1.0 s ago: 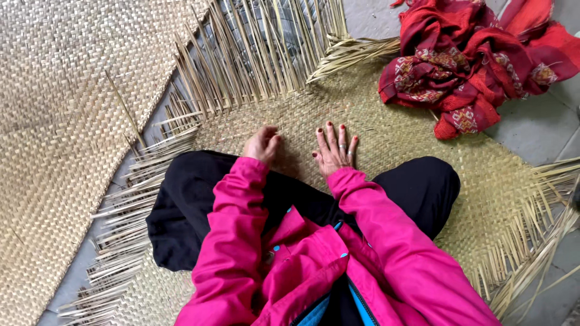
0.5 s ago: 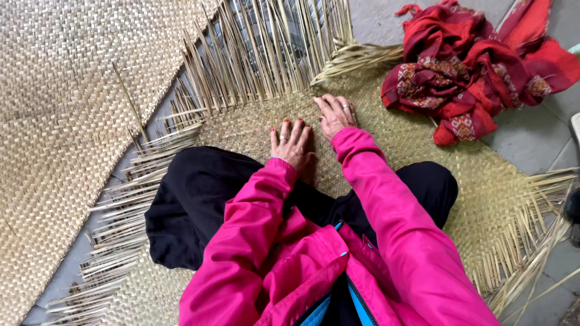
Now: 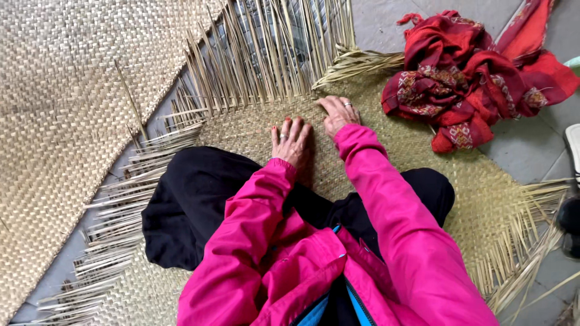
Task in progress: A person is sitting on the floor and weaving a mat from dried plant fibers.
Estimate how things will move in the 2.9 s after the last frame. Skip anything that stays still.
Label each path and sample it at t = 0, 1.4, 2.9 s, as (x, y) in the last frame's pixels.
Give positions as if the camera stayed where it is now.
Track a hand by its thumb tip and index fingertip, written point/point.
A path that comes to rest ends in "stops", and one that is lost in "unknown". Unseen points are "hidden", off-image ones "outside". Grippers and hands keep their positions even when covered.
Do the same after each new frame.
small brown stone: (305, 168) hidden (524, 111)
left hand: (310, 155)/(310, 127) (205, 119)/(204, 118) (342, 206)/(349, 182)
right hand: (329, 120)/(316, 103) (305, 153)/(311, 131) (324, 125)/(310, 129)

